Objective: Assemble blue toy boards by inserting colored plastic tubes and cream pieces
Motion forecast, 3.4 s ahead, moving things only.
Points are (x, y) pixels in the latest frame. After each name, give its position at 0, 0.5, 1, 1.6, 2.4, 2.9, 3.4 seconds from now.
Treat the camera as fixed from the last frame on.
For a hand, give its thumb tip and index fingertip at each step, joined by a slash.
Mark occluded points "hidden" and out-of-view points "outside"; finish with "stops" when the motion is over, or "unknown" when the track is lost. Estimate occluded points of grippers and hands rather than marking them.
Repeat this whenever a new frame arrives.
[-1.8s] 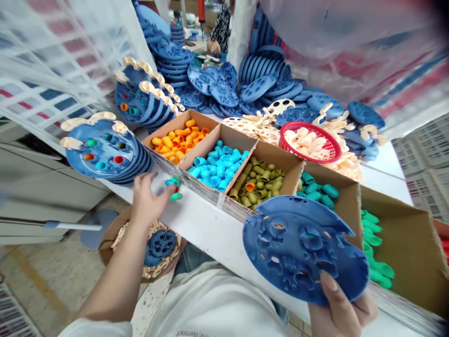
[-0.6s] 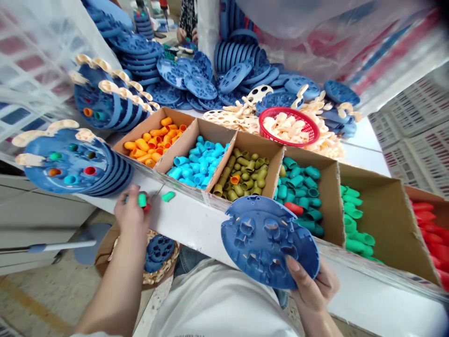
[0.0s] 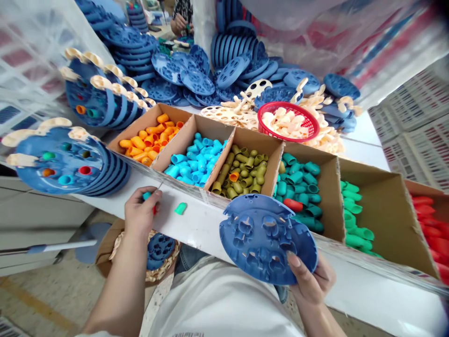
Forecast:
blue round toy board: (268, 239) (266, 238) (264, 237) (274, 251) (300, 241) (312, 240) (314, 236)
green plastic tube: (181, 208) (196, 215) (230, 234) (271, 237) (303, 231) (313, 229) (321, 228)
green plastic tube: (147, 196) (170, 213) (205, 239) (248, 212) (249, 184) stops
light blue plastic tube: hidden hidden (203, 232) (244, 216) (294, 221) (297, 225) (292, 216)
red plastic tube: (155, 210) hidden hidden (242, 224) (275, 225) (279, 231) (282, 237)
left hand: (162, 193)/(156, 192) (203, 217)/(202, 212) (226, 236)/(226, 229) (278, 213)/(269, 204) (306, 230)/(294, 212) (313, 240)/(294, 225) (285, 240)/(295, 243)
right hand: (287, 253)/(283, 247) (285, 254)/(281, 247) (287, 254)/(280, 247) (297, 267)/(288, 259) (330, 265)/(318, 258) (341, 269)/(333, 264) (348, 268)/(336, 264)

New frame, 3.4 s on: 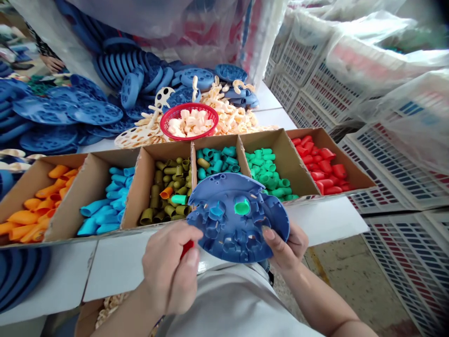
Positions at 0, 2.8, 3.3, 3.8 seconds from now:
blue round toy board: (237, 218) (281, 212) (286, 214) (288, 213)
green plastic tube: (242, 207) (288, 200) (295, 202) (301, 202)
light blue plastic tube: (217, 211) (257, 200) (262, 201) (265, 200)
red plastic tube: (187, 247) (247, 221) (253, 222) (256, 221)
left hand: (190, 248)/(201, 244) (164, 153)/(163, 154) (183, 171)/(180, 168) (187, 154)/(175, 160)
right hand: (262, 231)/(259, 230) (304, 224)/(304, 213) (309, 227)/(308, 219) (315, 229)/(307, 224)

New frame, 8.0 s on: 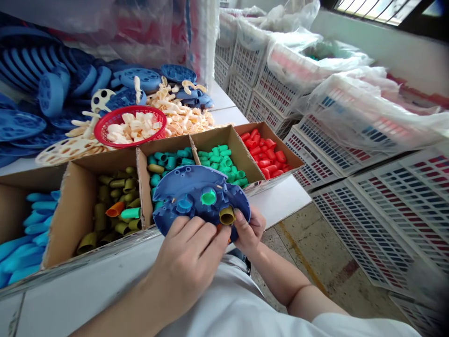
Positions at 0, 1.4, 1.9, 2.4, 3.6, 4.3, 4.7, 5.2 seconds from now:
blue round toy board: (201, 206) (205, 211) (214, 203) (217, 198) (194, 230) (177, 231) (185, 228) (184, 222)
green plastic tube: (208, 198) (209, 198) (219, 191) (224, 186) (196, 211) hidden hidden (190, 205)
light blue plastic tube: (184, 203) (186, 208) (196, 199) (199, 194) (173, 230) hidden hidden hidden
red plastic tube: hidden (178, 231) (189, 221) (195, 216) (177, 251) hidden hidden hidden
dark teal plastic tube: hidden (202, 242) (209, 234) (210, 230) (200, 256) hidden hidden hidden
olive plastic tube: (227, 216) (229, 217) (238, 209) (241, 206) (220, 222) hidden hidden (213, 214)
orange plastic tube: (228, 241) (224, 237) (232, 230) (234, 227) (221, 244) (218, 245) (216, 245) (214, 236)
left hand: (224, 238)/(232, 231) (187, 215)/(186, 203) (180, 228)/(200, 222) (187, 217)/(195, 214) (169, 190)/(175, 174) (218, 222)/(204, 242) (211, 227)/(224, 220) (220, 243)/(226, 242)
right hand: (235, 213)/(227, 218) (235, 212)/(227, 216) (245, 206)/(238, 213) (250, 204)/(243, 213) (236, 223)/(226, 207) (222, 220)/(217, 204) (228, 215)/(219, 201) (227, 211)/(219, 198)

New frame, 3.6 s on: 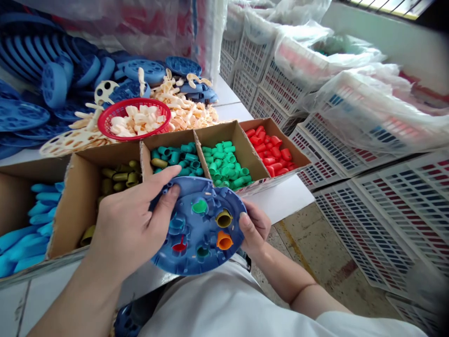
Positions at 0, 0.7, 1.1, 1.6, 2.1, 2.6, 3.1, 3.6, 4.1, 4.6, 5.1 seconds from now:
blue round toy board: (197, 226) (181, 226) (188, 223) (188, 217) (183, 221) (188, 218) (194, 229) (205, 221) (212, 223) (198, 223) (191, 236)
green plastic tube: (200, 207) hidden hidden (194, 201) (188, 204) (194, 201) (201, 205) (211, 205) (220, 203) (206, 200) (196, 213)
light blue plastic tube: (177, 225) hidden hidden hidden (162, 222) (170, 222) (178, 223) (188, 216) (196, 208) (180, 209) (171, 225)
red plastic tube: (180, 246) hidden hidden hidden hidden hidden (180, 250) (184, 234) (189, 230) (174, 233) (167, 239)
dark teal plastic tube: (203, 252) hidden hidden hidden hidden hidden (203, 257) (201, 243) (204, 244) (194, 245) (186, 250)
olive plastic tube: (224, 219) hidden hidden (216, 211) (211, 213) (215, 210) (224, 215) (227, 218) (235, 218) (224, 216) (214, 219)
orange plastic tube: (224, 241) (221, 241) (219, 242) (217, 232) (219, 233) (222, 234) (224, 238) (222, 235) (227, 238) (217, 237) (209, 242)
cream paw-shaped piece: hidden hidden hidden hidden hidden hidden hidden hidden hidden (180, 147) (191, 176)
left hand: (173, 185)/(180, 169) (222, 218)/(208, 238) (215, 223)/(228, 217) (224, 239)/(229, 239) (225, 230)/(219, 246) (226, 232)/(212, 250) (179, 193)/(176, 180) (168, 149)/(169, 153) (153, 127)/(150, 120) (187, 155)/(190, 136) (225, 203)/(224, 202)
right hand: (240, 220)/(230, 203) (225, 217)/(221, 200) (231, 212)/(223, 198) (231, 208)/(223, 195) (227, 210)/(217, 197) (230, 208)/(221, 195) (239, 215)/(233, 198) (235, 224)/(232, 205) (245, 221)/(242, 206) (235, 218)/(230, 200) (227, 221)/(222, 203)

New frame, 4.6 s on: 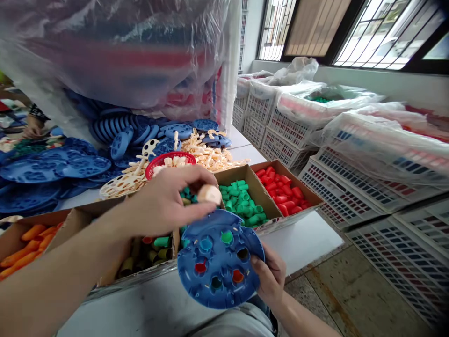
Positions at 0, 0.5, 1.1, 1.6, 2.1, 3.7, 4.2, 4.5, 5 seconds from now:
blue round toy board: (220, 259) (213, 273) (205, 296) (218, 283) (235, 249) (243, 248) (237, 247) stops
green plastic tube: (227, 237) (218, 249) (207, 266) (226, 255) (241, 227) (252, 228) (246, 234) (244, 236) (245, 228)
light blue plastic tube: (206, 244) (198, 259) (187, 281) (202, 272) (219, 235) (230, 235) (224, 244) (223, 246) (224, 235)
red plastic tube: (200, 268) (193, 273) (189, 313) (201, 304) (214, 260) (225, 258) (220, 266) (220, 262) (220, 258)
dark teal plastic tube: (217, 282) (209, 287) (211, 322) (224, 316) (232, 277) (242, 271) (241, 271) stops
olive plastic tube: (243, 254) (234, 257) (229, 273) (248, 269) (258, 244) (270, 245) (265, 249) (263, 250) (262, 242)
orange plastic tube: (238, 275) (230, 281) (232, 301) (247, 296) (254, 268) (263, 264) (260, 267) (259, 265) (259, 263)
cream paw-shaped piece: (209, 195) (216, 217) (224, 243) (246, 239) (261, 217) (273, 220) (267, 226) (264, 227) (264, 219)
cream paw-shaped piece: hidden hidden hidden hidden (183, 194) (207, 240) (199, 251) (199, 249) (201, 241)
left hand: (214, 201)/(215, 186) (243, 241)/(242, 240) (226, 259)/(221, 261) (192, 164)/(182, 166) (184, 182)/(180, 185) (218, 157)/(215, 153) (217, 166)/(214, 163) (220, 164)/(217, 159) (216, 132)/(213, 132)
right hand: (254, 256)/(248, 238) (246, 259)/(241, 241) (241, 270)/(230, 251) (260, 263)/(254, 245) (270, 243)/(268, 227) (282, 244)/(280, 231) (281, 244)/(275, 231) (277, 246)/(271, 235) (274, 242)/(272, 228)

